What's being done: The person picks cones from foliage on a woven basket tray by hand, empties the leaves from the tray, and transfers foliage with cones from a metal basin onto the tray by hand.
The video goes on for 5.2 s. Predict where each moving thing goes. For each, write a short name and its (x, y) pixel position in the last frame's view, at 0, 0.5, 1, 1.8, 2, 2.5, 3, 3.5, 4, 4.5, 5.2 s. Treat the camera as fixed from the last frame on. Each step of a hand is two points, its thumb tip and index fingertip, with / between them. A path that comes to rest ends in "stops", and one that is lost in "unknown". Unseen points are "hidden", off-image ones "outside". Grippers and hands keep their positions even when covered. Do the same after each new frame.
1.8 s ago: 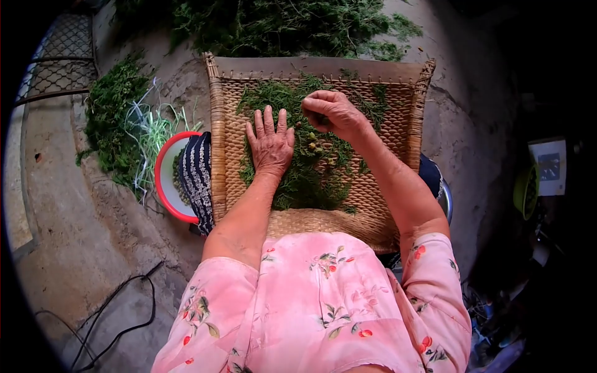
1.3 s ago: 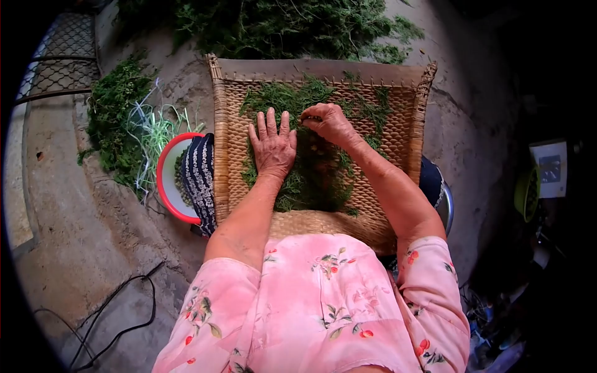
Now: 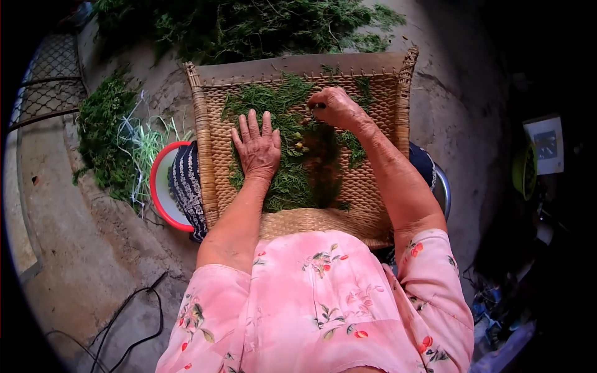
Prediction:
right hand: (314, 113)/(311, 105) (308, 121)/(301, 116) (290, 127)/(289, 122) (286, 131)/(287, 128) (295, 118)/(294, 111) (448, 175)/(446, 173) (443, 149)/(443, 141) (327, 124)/(324, 124) (293, 137)/(300, 128) (311, 105)/(305, 105) (299, 148)/(303, 140)

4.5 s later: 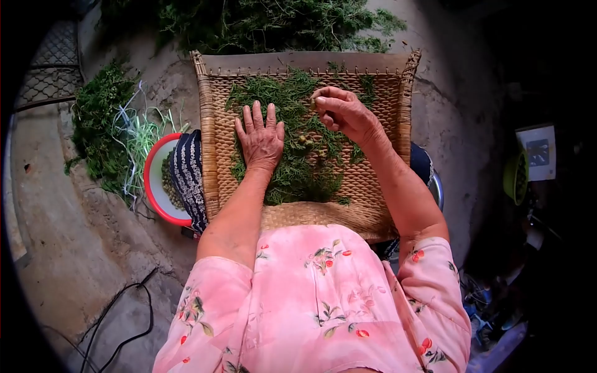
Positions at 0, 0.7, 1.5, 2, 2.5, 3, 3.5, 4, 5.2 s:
loose green leaf sprigs: (296, 140) (296, 140) (296, 140) (296, 140) (296, 140) (296, 140) (296, 140) (309, 139) (318, 164)
right hand: (320, 98)/(314, 97) (303, 141)/(307, 133) (311, 138)/(311, 128) (314, 120)/(313, 117) (320, 155)/(317, 152) (459, 159)/(454, 153) (393, 230)/(381, 230) (418, 212)/(413, 211) (398, 184)/(402, 158)

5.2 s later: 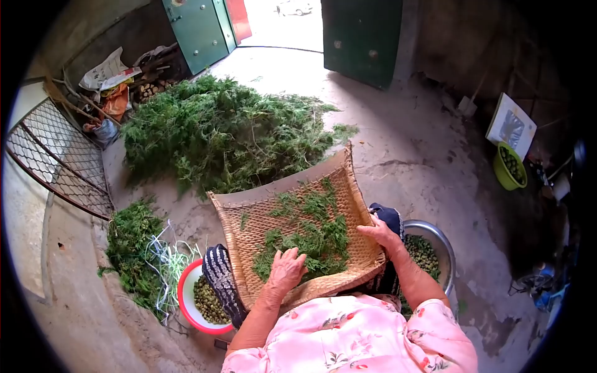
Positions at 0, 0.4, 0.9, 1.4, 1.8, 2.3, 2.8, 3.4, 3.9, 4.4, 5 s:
woven basket tray: (295, 233) (298, 231) (311, 192) (339, 150) (346, 158) (363, 145) (372, 141) (366, 136) (361, 138) (358, 148) (370, 153)
wooden folding stool with black webbing: hidden hidden (291, 234) (291, 234) (291, 234) (291, 234) (289, 229) (268, 193) (253, 189) stops
loose green leaf sprigs: (304, 239) (304, 240) (306, 201) (337, 152) (343, 158) (363, 145) (370, 142) (362, 139) (357, 139) (360, 151) (371, 157)
left hand: (305, 270)/(304, 257) (312, 271)/(311, 255) (283, 258)/(280, 251) (298, 279)/(300, 284) (265, 248)/(252, 246) (280, 262)/(281, 273) (298, 248)/(295, 249) (272, 207)/(274, 208) (262, 205)/(267, 209) (335, 192)/(335, 198) (340, 185)/(336, 185)
right hand: (360, 226)/(361, 213) (364, 242)/(359, 231) (366, 222)/(364, 211) (370, 183)/(369, 180) (380, 185)/(379, 185) (389, 180)/(388, 181) (393, 181)/(392, 183) (389, 182)/(389, 184) (383, 185)/(383, 184) (373, 187)/(377, 180) (389, 177)/(386, 180)

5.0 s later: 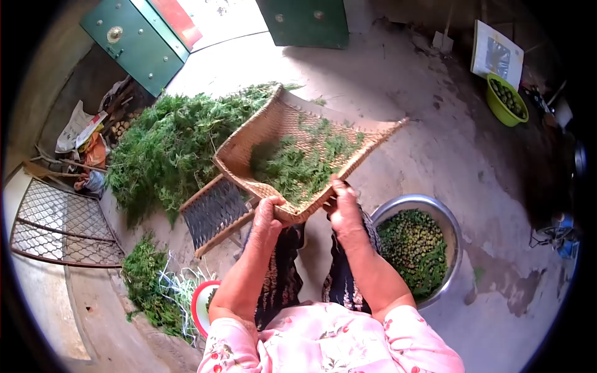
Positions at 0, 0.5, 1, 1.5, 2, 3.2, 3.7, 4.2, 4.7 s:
woven basket tray: (303, 155) (350, 160) (373, 184) (346, 176) (340, 181) (339, 177) (334, 168) stops
large metal basin: (410, 251) (410, 251) (410, 251) (410, 251) (410, 251) (410, 251) (407, 254) (410, 233) (399, 204)
loose green leaf sprigs: (301, 163) (345, 164) (370, 188) (339, 172) (339, 177) (335, 169) stops
left hand: (281, 200)/(282, 197) (296, 185)/(295, 180) (332, 177)/(331, 173) (347, 167)/(350, 166) (323, 159)/(324, 156) (299, 152)/(303, 151) (316, 153)/(317, 153) (319, 153)/(321, 153) (324, 156)/(326, 155)
right hand: (336, 177)/(337, 178) (413, 189)/(403, 186) (392, 218)/(395, 216) (356, 203)/(356, 198) (339, 205)/(326, 208) (353, 238)/(354, 241) (404, 310)/(408, 315) (411, 285)/(419, 286) (425, 243)/(436, 237)

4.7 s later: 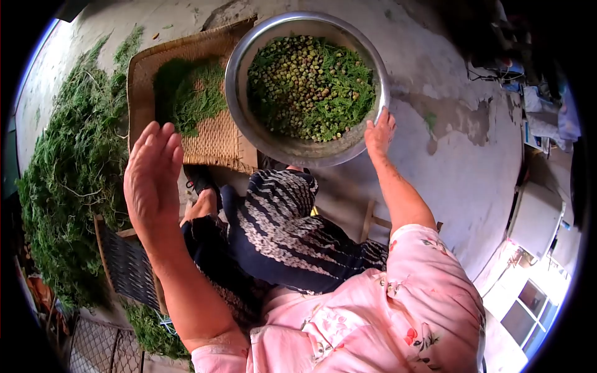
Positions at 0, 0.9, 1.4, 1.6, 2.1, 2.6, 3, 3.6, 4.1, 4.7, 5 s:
handful of foliage with cones: hidden hidden hidden hidden hidden hidden (267, 106) (263, 100) (241, 85) (179, 89) (179, 89)
left hand: (151, 138)/(157, 124) (198, 149)/(205, 141) (192, 147)/(196, 144) (192, 145)/(196, 142) (185, 154)/(189, 150) (196, 149)/(201, 145) (196, 152)/(205, 146) (196, 157)/(204, 150) (198, 161)/(208, 146) stops
right hand: (368, 124)/(379, 111) (296, 89)/(296, 77) (280, 56)/(287, 55) (263, 81)/(275, 85) (297, 92)/(296, 84) (253, 95)/(268, 74) (249, 90)/(253, 81) (252, 73)/(259, 81) (247, 58)/(238, 70) (254, 57)/(256, 58) (277, 95)/(288, 89)

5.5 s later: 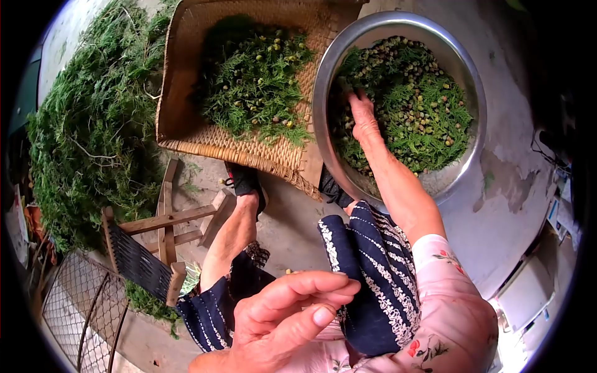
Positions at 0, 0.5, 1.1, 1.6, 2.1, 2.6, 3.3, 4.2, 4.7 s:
handful of foliage with cones: (347, 117) (299, 78) (258, 80) (258, 80) hidden hidden hidden hidden hidden
handful of foliage with cones: hidden hidden (355, 101) (343, 116) (251, 83) (254, 82) hidden hidden hidden
handful of foliage with cones: hidden hidden hidden hidden hidden (342, 108) (302, 76) stops
left hand: (327, 309)/(335, 273) (335, 303)/(335, 263) (315, 308)/(324, 273) (322, 317)/(332, 282) (325, 319)/(331, 282) (320, 318)/(329, 282) (335, 313)/(337, 277) (328, 316)/(338, 281) (335, 310)/(341, 278)
right hand: (346, 89)/(346, 85) (304, 66)/(297, 58) (352, 70)/(373, 55) (347, 88)/(342, 86) (275, 69)/(292, 39) (336, 94)/(344, 85) (284, 75)/(293, 64) (365, 121)/(372, 101) (430, 81)/(442, 81)

